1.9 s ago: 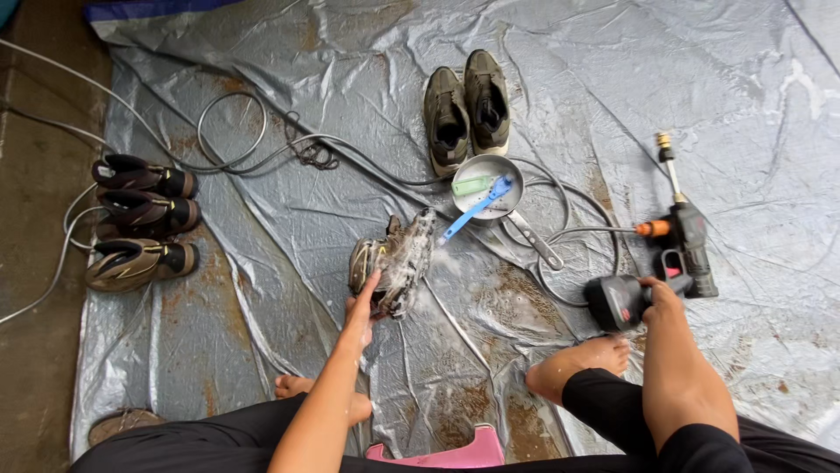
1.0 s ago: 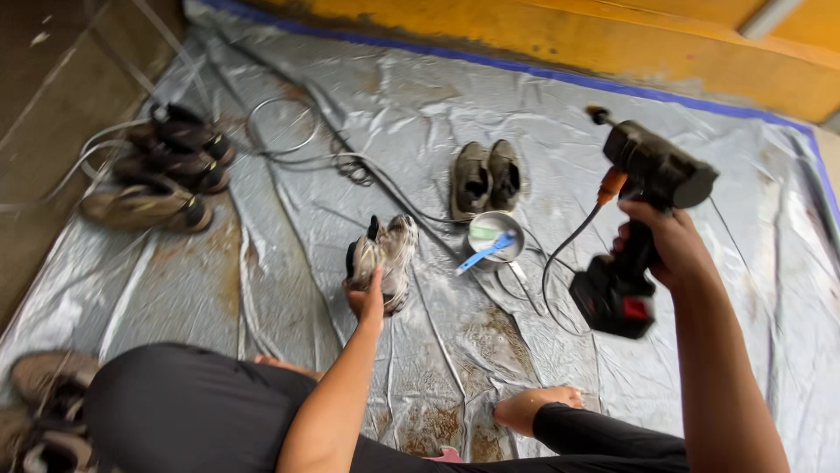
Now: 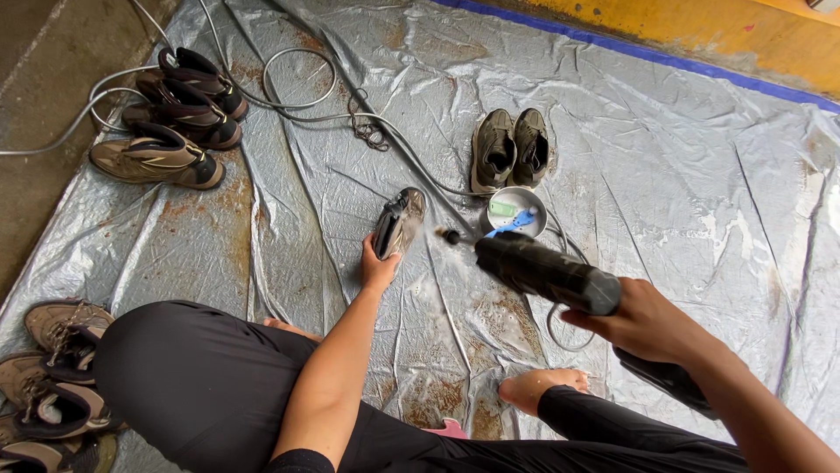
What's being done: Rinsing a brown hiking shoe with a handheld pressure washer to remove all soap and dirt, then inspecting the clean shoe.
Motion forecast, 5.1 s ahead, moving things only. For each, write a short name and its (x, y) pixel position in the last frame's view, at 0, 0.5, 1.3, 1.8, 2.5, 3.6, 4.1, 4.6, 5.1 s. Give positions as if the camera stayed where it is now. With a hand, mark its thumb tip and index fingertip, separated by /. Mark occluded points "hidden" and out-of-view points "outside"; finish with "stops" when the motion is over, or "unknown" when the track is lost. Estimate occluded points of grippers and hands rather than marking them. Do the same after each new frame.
brown hiking shoe: (399, 223) (402, 214) (402, 213) (407, 214) (410, 207) (406, 214) (407, 213) (407, 213) (407, 220)
black cordless pressure washer: (554, 279) (503, 233) (453, 215) (465, 211) (458, 230) (466, 238) (470, 246) (473, 244) (482, 243)
left hand: (399, 258)/(379, 235) (418, 236)/(389, 234) (406, 237)/(386, 239) (428, 268)/(385, 222) (425, 257)/(389, 208) (421, 262)/(390, 223) (421, 263)/(389, 224) (423, 267)/(389, 227) (379, 236)/(390, 255)
right hand: (565, 326)/(575, 319) (520, 279)/(534, 275) (471, 240)/(486, 232) (482, 248)/(489, 241) (477, 265)/(481, 258) (486, 275)/(485, 257) (503, 273)/(492, 258) (502, 274)/(496, 257) (496, 274)/(497, 264)

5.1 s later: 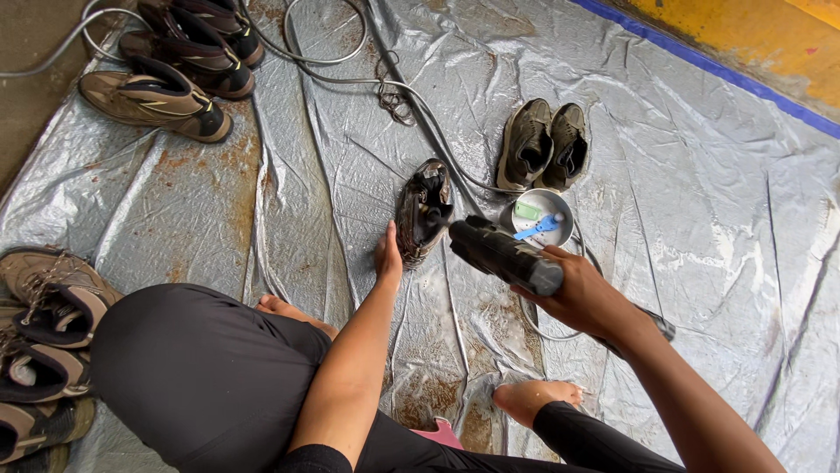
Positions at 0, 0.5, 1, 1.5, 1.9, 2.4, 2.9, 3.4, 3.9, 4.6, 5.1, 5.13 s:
brown hiking shoe: (424, 210) (420, 208) (439, 216) (442, 207) (434, 211) (429, 205) (431, 207) (437, 211) stops
black cordless pressure washer: (513, 260) (525, 256) (588, 268) (648, 285) (607, 296) (583, 287) (576, 283) (559, 276) (563, 272) (576, 279) (564, 262) (564, 257)
left hand: (393, 225)/(399, 243) (391, 229)/(406, 253) (428, 223)/(414, 234) (448, 239)/(429, 213) (438, 244)/(415, 207) (436, 248)/(397, 208) (444, 250)/(401, 205) (452, 259)/(415, 215) stops
right hand: (525, 297)/(526, 285) (539, 295)/(543, 286) (589, 305)/(608, 289) (643, 322)/(657, 329) (614, 339)/(618, 315) (592, 332)/(599, 315) (579, 328)/(594, 313) (567, 317)/(578, 304) (572, 313)/(586, 300) (586, 324)/(596, 311) (570, 301)/(586, 288) (570, 299)/(586, 287)

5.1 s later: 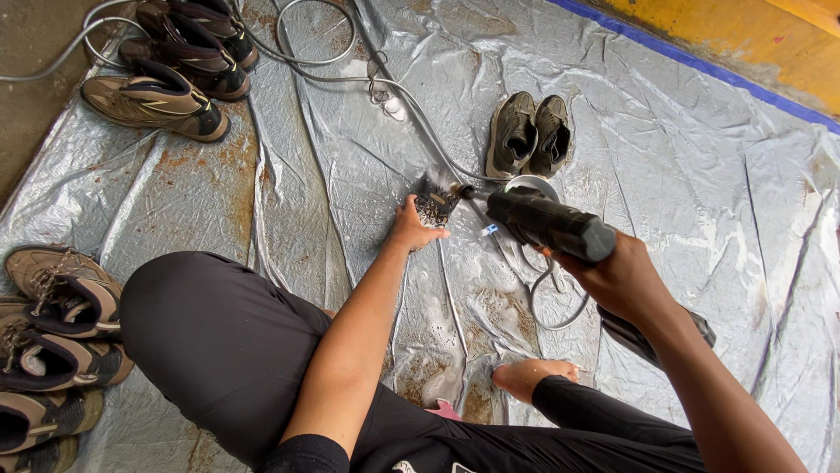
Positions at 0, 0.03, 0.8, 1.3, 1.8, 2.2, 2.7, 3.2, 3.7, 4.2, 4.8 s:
black cordless pressure washer: (554, 227) (554, 223) (542, 210) (531, 212) (519, 211) (515, 205) (518, 203) (531, 209) (549, 241) (549, 244) (540, 220)
right hand: (561, 263)/(575, 251) (561, 261)/(576, 250) (542, 245)/(565, 237) (535, 246)/(557, 243) (527, 248)/(546, 243) (519, 241)/(536, 232) (519, 236)/(539, 233) (534, 245)/(558, 243) (558, 278)/(579, 274) (558, 282)/(577, 277) (549, 257)/(570, 256)

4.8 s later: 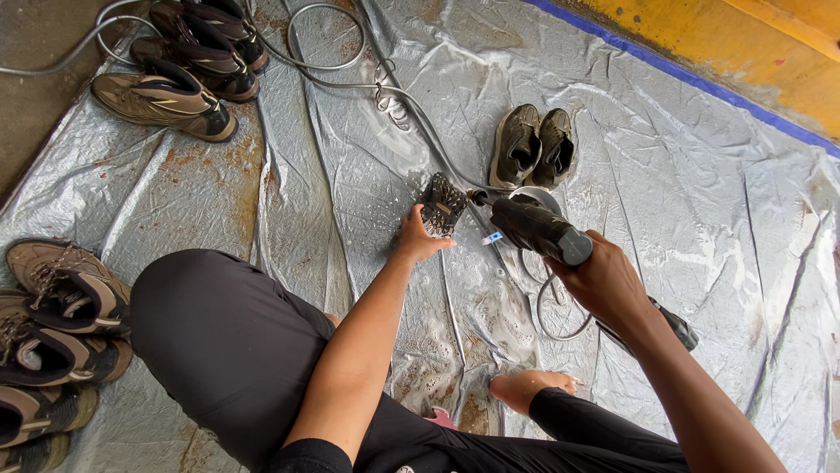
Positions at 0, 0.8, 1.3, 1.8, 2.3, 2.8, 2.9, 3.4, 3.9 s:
brown hiking shoe: (441, 205) (442, 206) (443, 210) (443, 209) (445, 209) (444, 211) (445, 212) (449, 214) (432, 221)
black cordless pressure washer: (543, 231) (551, 258) (543, 251) (555, 251) (557, 260) (561, 255) (559, 262) (550, 236) (559, 252)
left hand: (455, 249)/(423, 208) (456, 249)/(423, 209) (457, 253)/(425, 210) (458, 253)/(426, 210) (457, 254)/(427, 213) (461, 255)/(429, 212) (460, 256)/(428, 212) (459, 261)/(429, 218) (438, 277)/(406, 233)
right hand: (551, 268)/(572, 268) (559, 296)/(577, 295) (548, 292)/(568, 287) (562, 290)/(582, 288) (565, 294)/(581, 293) (569, 293)/(588, 292) (567, 296)/(584, 294) (553, 268)/(572, 268) (562, 291)/(581, 282)

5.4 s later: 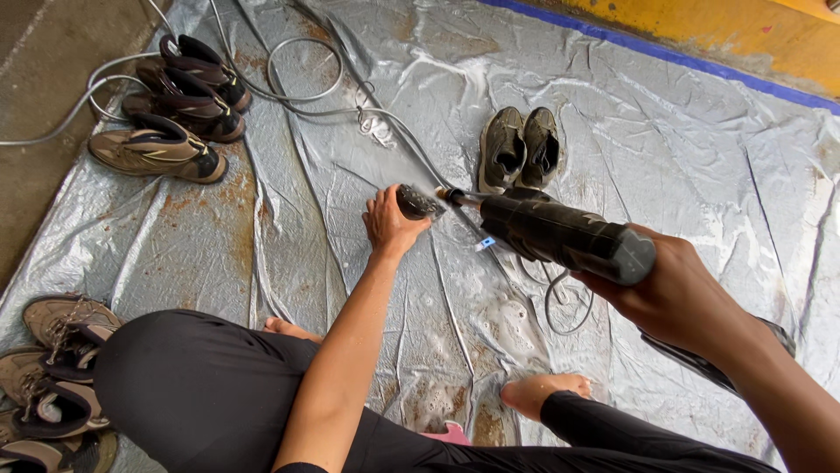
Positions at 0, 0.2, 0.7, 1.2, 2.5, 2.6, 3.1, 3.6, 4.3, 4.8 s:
brown hiking shoe: (416, 204) (412, 201) (405, 206) (415, 204) (419, 228) (421, 230) (413, 238) stops
black cordless pressure washer: (571, 240) (570, 230) (573, 187) (568, 189) (599, 226) (596, 225) (576, 241) (561, 264) (536, 294) (539, 301)
left hand: (433, 225)/(400, 191) (437, 218)/(398, 184) (413, 223)/(387, 185) (423, 220)/(397, 184) (421, 230)/(387, 224) (414, 233)/(386, 235) (389, 243)/(375, 263) (373, 245)/(368, 259) (367, 247)/(373, 271) (372, 247)/(382, 272)
right hand: (584, 287)/(598, 272) (585, 277)/(585, 246) (565, 227)/(599, 252) (560, 224)/(590, 243) (594, 261)/(596, 241) (590, 262)/(596, 242) (577, 272)/(583, 257) (569, 303)/(580, 288) (551, 333)/(554, 318) (551, 343)/(556, 325)

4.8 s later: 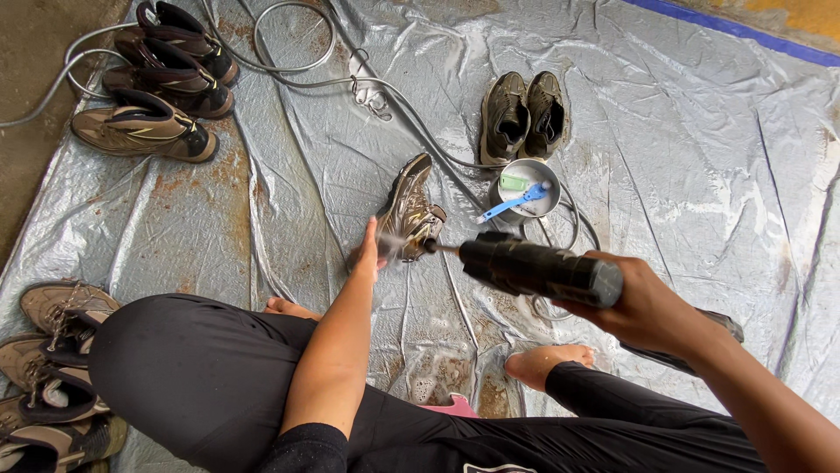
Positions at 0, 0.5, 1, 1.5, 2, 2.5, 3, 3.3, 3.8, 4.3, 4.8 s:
brown hiking shoe: (411, 210) (410, 211) (408, 213) (406, 214) (410, 212) (410, 208) (418, 206) (430, 216) (426, 215) (418, 214) (406, 206)
black cordless pressure washer: (547, 271) (571, 260) (571, 258) (570, 252) (560, 247) (571, 238) (574, 234) (583, 241) (568, 260) (575, 274) (557, 283)
left hand: (372, 222)/(384, 248) (372, 221)/(379, 251) (375, 223)/(384, 248) (378, 228)/(384, 253) (402, 254)/(377, 227) (411, 270)/(395, 218) (414, 243)/(392, 213) (420, 257)/(399, 225) (428, 265)/(396, 224) (421, 251)/(394, 230) (406, 237)/(374, 228)
right hand: (561, 313)/(565, 295) (583, 305)/(589, 289) (581, 300)/(588, 285) (579, 293)/(584, 277) (569, 290)/(579, 281) (579, 279)/(590, 270) (579, 272)/(584, 261) (590, 284)/(602, 273) (579, 309)/(577, 286) (588, 317)/(595, 298) (574, 322)/(584, 313)

